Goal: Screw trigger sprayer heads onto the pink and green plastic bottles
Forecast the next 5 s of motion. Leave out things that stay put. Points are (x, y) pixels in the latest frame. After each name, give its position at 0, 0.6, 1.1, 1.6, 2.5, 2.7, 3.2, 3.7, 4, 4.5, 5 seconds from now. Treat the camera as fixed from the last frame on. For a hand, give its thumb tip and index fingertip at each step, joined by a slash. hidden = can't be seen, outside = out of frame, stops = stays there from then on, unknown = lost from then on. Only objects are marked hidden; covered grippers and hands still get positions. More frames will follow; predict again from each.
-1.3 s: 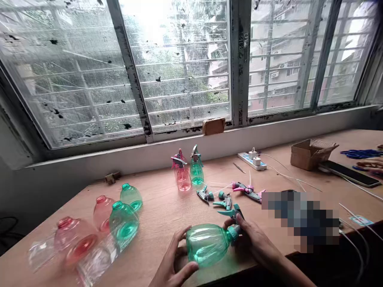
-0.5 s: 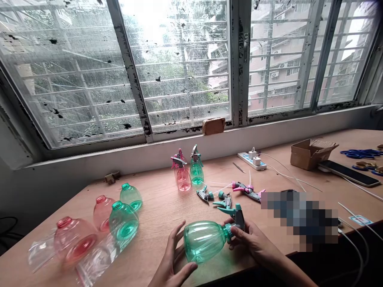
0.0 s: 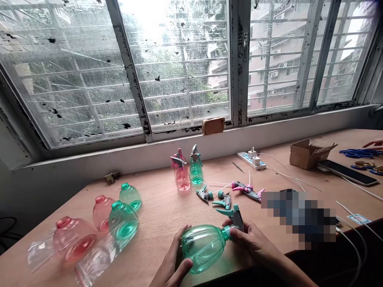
green plastic bottle: (203, 247) (202, 247) (203, 242) (208, 247) (207, 242) (204, 248) (206, 250) (215, 250) (212, 247) (213, 171) (211, 175)
teal and grey trigger sprayer head: (236, 218) (239, 230) (236, 219) (234, 220) (237, 217) (236, 221) (236, 221) (240, 214) (243, 215) (220, 152) (210, 155)
left hand: (188, 259)/(188, 227) (186, 253)/(187, 228) (199, 273)/(186, 224) (202, 283)/(190, 227) (196, 271)/(189, 229) (195, 276)/(187, 226) (199, 280)/(190, 232) (195, 256)/(198, 235) (211, 277)/(193, 228) (216, 282)/(212, 246) (219, 286)/(213, 258)
right hand: (229, 230)/(224, 228) (233, 242)/(226, 226) (227, 231)/(224, 227) (226, 224)/(227, 222) (229, 225)/(225, 221) (228, 231)/(224, 224) (232, 222)/(226, 228) (234, 214)/(233, 224) (244, 232)/(233, 222) (216, 156)/(217, 156) (208, 153)/(214, 147)

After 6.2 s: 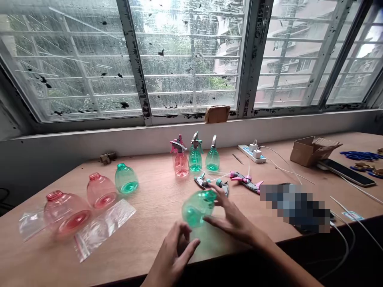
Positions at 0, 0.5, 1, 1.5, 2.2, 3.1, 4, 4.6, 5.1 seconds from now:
green plastic bottle: (198, 208) (192, 220) (192, 218) (188, 216) (185, 216) (185, 215) (198, 230) (196, 227) (201, 229)
teal and grey trigger sprayer head: (224, 187) (224, 187) (219, 212) (221, 226) (254, 195) (259, 195) (241, 201) (238, 212) (242, 209)
left hand: (196, 238)/(192, 236) (195, 234)/(179, 207) (192, 228)/(176, 205) (187, 226)/(172, 203) (181, 223)/(170, 203) (179, 223)/(170, 203) (192, 244)/(182, 208) (190, 239)/(180, 209) (185, 236)/(184, 213)
right hand: (202, 219)/(204, 184) (217, 211)/(220, 186) (213, 223)/(210, 203) (214, 244)/(217, 224) (258, 198)/(239, 201) (265, 197)/(243, 201) (243, 199)/(230, 213) (228, 227)/(217, 217) (230, 222)/(222, 214)

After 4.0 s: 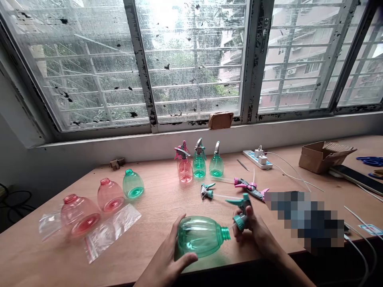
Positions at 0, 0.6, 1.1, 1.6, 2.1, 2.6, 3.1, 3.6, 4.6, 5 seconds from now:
green plastic bottle: (200, 236) (199, 233) (203, 236) (201, 232) (201, 230) (200, 228) (199, 227) (200, 229) (199, 229) (199, 226)
teal and grey trigger sprayer head: (244, 208) (241, 220) (245, 217) (242, 216) (242, 217) (241, 217) (241, 221) (244, 226) stops
left hand: (194, 250)/(186, 214) (193, 246)/(184, 215) (188, 242)/(188, 219) (194, 257)/(184, 213) (186, 235)/(185, 215) (187, 238)/(182, 213) (189, 240)/(183, 211) (187, 238)/(184, 215) (182, 231)/(182, 213) (186, 240)/(179, 210)
right hand: (246, 207)/(234, 221) (230, 235)/(221, 224) (232, 230)/(226, 222) (230, 226)/(228, 235) (229, 226)/(225, 231) (228, 227)/(228, 239) (229, 232)/(219, 226) (230, 239)/(220, 224) (228, 242)/(220, 230) (227, 239)/(219, 228)

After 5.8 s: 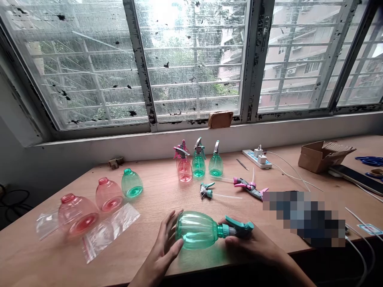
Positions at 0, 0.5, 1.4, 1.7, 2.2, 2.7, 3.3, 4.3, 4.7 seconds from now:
left hand: (179, 235)/(175, 211) (177, 227)/(180, 212) (181, 240)/(183, 219) (179, 233)/(181, 215) (175, 230)/(177, 228) (178, 237)/(180, 213) (176, 232)/(181, 213) (178, 231)/(181, 218) (181, 238)/(181, 219)

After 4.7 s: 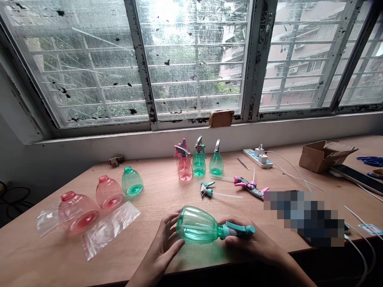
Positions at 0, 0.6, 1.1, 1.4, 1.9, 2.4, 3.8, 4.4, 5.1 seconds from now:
green plastic bottle: (198, 225) (199, 227) (198, 226) (198, 229) (199, 231) (198, 233) (197, 231) stops
left hand: (181, 237)/(181, 217) (178, 229)/(182, 213) (183, 237)/(184, 218) (179, 232)/(180, 228) (176, 230)/(178, 215) (181, 242)/(180, 213) (179, 231)/(183, 214) (182, 238)/(180, 216) (186, 244)/(183, 211)

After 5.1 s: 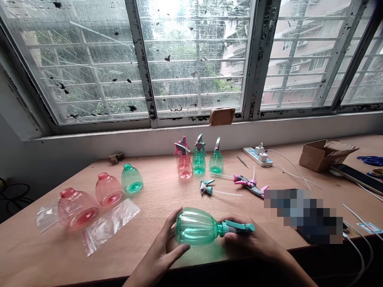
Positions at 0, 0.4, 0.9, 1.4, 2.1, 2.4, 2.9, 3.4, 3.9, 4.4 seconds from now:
green plastic bottle: (197, 226) (197, 226) (197, 228) (198, 228) (197, 225) (198, 225) (199, 227) (199, 223) (198, 234) (199, 234)
left hand: (186, 241)/(182, 208) (181, 233)/(182, 209) (177, 227)/(179, 207) (183, 242)/(180, 208) (182, 236)/(180, 208) (183, 235)/(182, 210) (176, 227)/(182, 214) (179, 229)/(181, 222) (179, 227)/(179, 239) (178, 237)/(180, 221)
right hand: (225, 237)/(217, 228) (225, 237)/(218, 229) (226, 239)/(218, 230) (225, 237)/(218, 228) (225, 236)/(218, 229) (225, 234)/(222, 229) (227, 233)/(226, 234) (226, 237)/(226, 235) (225, 237)/(223, 234) (224, 237)/(221, 230)

